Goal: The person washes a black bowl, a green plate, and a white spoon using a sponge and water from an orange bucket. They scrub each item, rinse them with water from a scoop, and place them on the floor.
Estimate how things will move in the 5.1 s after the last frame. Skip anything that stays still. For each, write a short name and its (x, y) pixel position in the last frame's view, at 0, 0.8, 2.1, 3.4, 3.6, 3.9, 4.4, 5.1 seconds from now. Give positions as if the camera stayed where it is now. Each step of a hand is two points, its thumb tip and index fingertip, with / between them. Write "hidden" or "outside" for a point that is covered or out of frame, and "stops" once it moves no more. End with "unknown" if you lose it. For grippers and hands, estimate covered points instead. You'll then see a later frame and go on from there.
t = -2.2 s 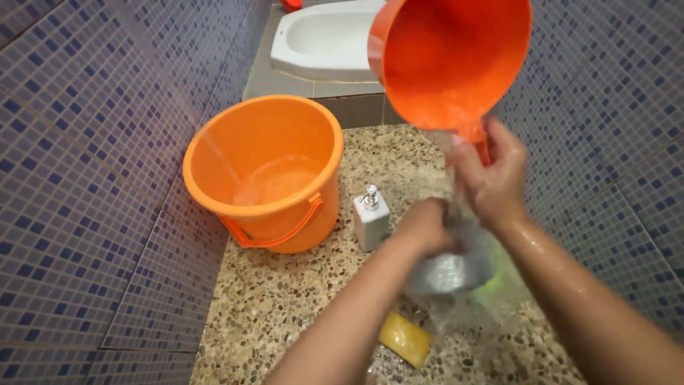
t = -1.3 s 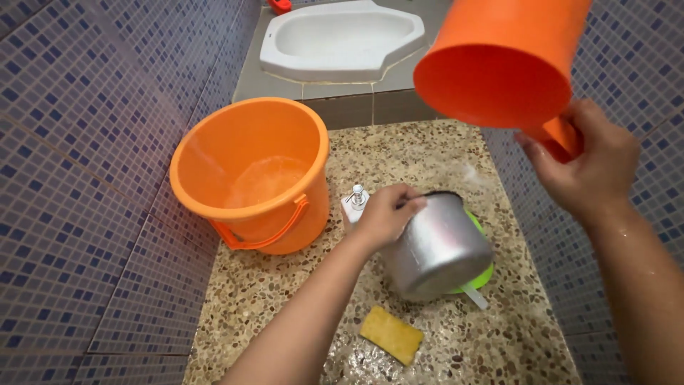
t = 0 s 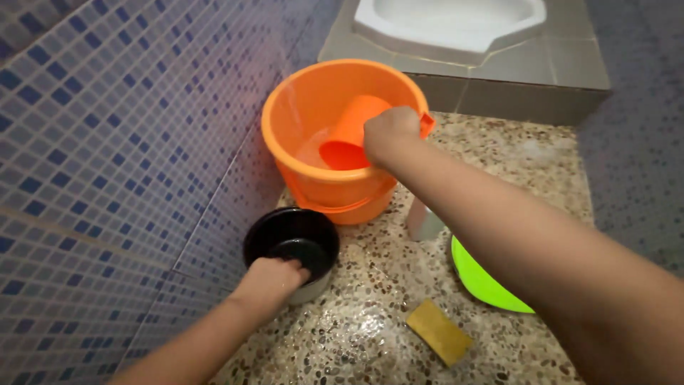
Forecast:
orange water scoop: (353, 134) (323, 114) (604, 234) (669, 71) (670, 52) (656, 45) outside (662, 31)
metal pot with black interior: (292, 251) (277, 263) (282, 268) stops
translucent white spoon: (518, 271) (518, 271) (506, 286) (481, 191) (488, 198) (508, 194) (480, 162) (254, 277)
left hand: (290, 283)/(303, 279) (300, 321)/(289, 277) (501, 233)/(498, 248) (528, 165)/(511, 149) (522, 147)/(511, 148) (520, 150)/(525, 152) (494, 128)/(496, 128) (276, 241)/(281, 242)
right hand: (382, 139)/(381, 145) (355, 109)/(363, 132) outside/(683, 249) outside outside outside outside outside

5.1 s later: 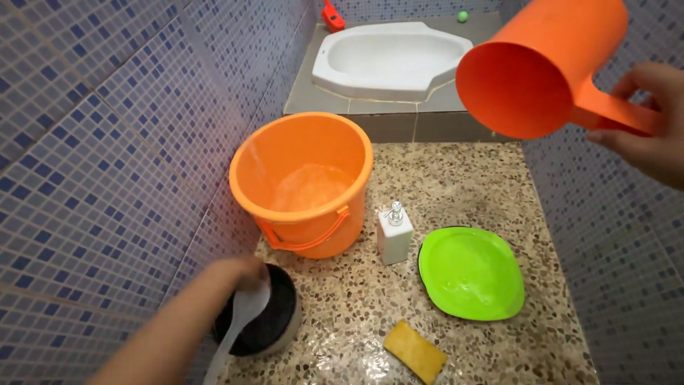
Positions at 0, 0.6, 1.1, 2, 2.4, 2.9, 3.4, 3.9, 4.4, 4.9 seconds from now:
orange water scoop: (538, 70) (418, 70) (294, 135) (295, 194) (286, 176) (390, 112) (521, 111) (564, 111) (552, 110) (541, 112)
translucent white spoon: (239, 321) (259, 312) stops
left hand: (258, 283)/(264, 282) (248, 297)/(256, 287) (266, 323)/(261, 326) (261, 190)/(264, 176) (281, 220)/(280, 208) (330, 226)/(321, 190) (471, 237)/(463, 222) (488, 230)/(486, 233) (486, 291)/(476, 263) (460, 306)/(464, 300)
right hand: (587, 137)/(612, 109) (465, 140)/(471, 118) (334, 168)/(333, 170) (317, 206)/(331, 204) (303, 172)/(313, 182) (418, 156)/(421, 159) (506, 194)/(519, 182) (527, 196)/(544, 182) (529, 199)/(538, 181) (524, 197)/(533, 183)

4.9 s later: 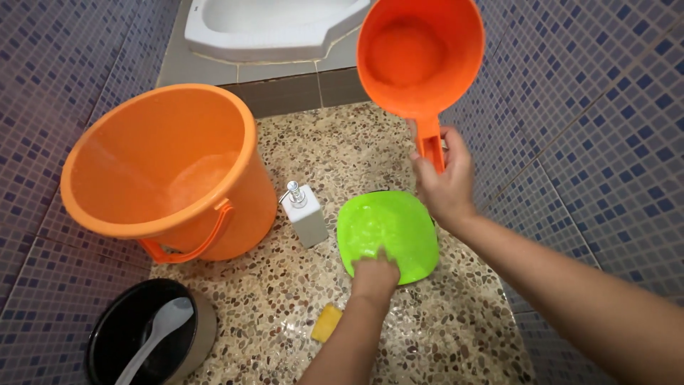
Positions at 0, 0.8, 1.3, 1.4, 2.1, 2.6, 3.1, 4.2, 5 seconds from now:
orange water scoop: (420, 56) (383, 65) (391, 47) (389, 44) (308, 96) (319, 53) (306, 30) (200, 181) (169, 194)
green plastic plate: (387, 236) (401, 244) (382, 236) (371, 244) (334, 264) (321, 206) (245, 285) (273, 303) (273, 303)
left hand: (385, 275)/(389, 267) (375, 270)/(389, 249) (387, 217)/(376, 218) (387, 212)/(366, 214) (350, 237)/(334, 216) (328, 181)/(321, 176) (266, 251)/(257, 246) (210, 275)/(205, 284) (131, 159)/(119, 177)
right hand: (418, 155)/(425, 138) (407, 167)/(413, 146) (406, 154)/(416, 131) (406, 153)/(415, 130) (386, 180)/(386, 144) (388, 153)/(392, 121) (365, 141)/(379, 101) (227, 196)/(237, 181) (174, 162)/(204, 183)

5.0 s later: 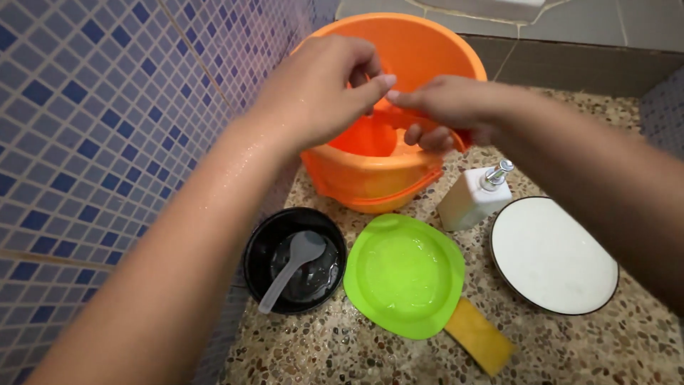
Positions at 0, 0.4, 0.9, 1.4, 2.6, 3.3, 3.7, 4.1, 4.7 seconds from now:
orange water scoop: (366, 128) (485, 30) outside outside (679, 178) (661, 188) outside (515, 55) (368, 132)
white plate with dark rim: (553, 257) (553, 257) (553, 257) (553, 257) (553, 257) (558, 254) (585, 276) (484, 310) (372, 281)
left hand: (387, 78)/(366, 96) (537, 111)/(484, 144) (571, 250)/(574, 271) (507, 262)/(517, 237) (578, 285)/(573, 249) (505, 283)/(523, 277) (538, 261)/(545, 266) (470, 289)/(453, 281) (351, 256)/(340, 262)
right hand: (388, 96)/(402, 127) (513, 156)/(517, 140) (616, 189)/(653, 160) (656, 226)/outside (653, 291)/outside (661, 311)/outside outside (562, 178)/(583, 149) (392, 143)/(389, 137)

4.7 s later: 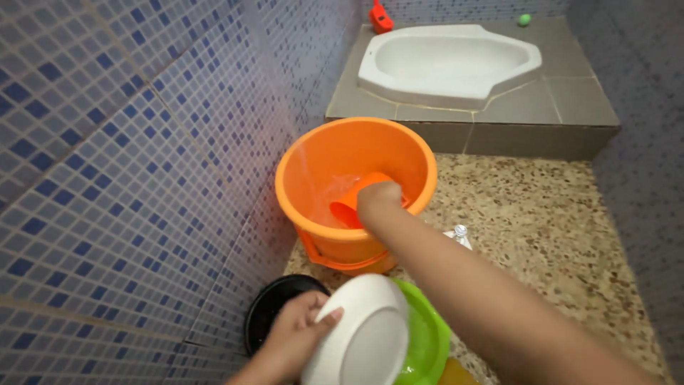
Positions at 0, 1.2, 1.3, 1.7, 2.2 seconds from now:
orange water scoop: (355, 201) (351, 145) (358, 145) (371, 162) (389, 197)
white plate with dark rim: (361, 334) (407, 348) (411, 354) (401, 337) (402, 351)
left hand: (342, 311)/(332, 317) (398, 269)/(395, 277) (403, 280)/(401, 287) (416, 306)/(397, 290) outside/(391, 375)
right hand: (375, 209)/(374, 204) (359, 248)/(372, 228) (361, 244)/(380, 219) (414, 252)/(427, 224) (483, 272)/(483, 240)

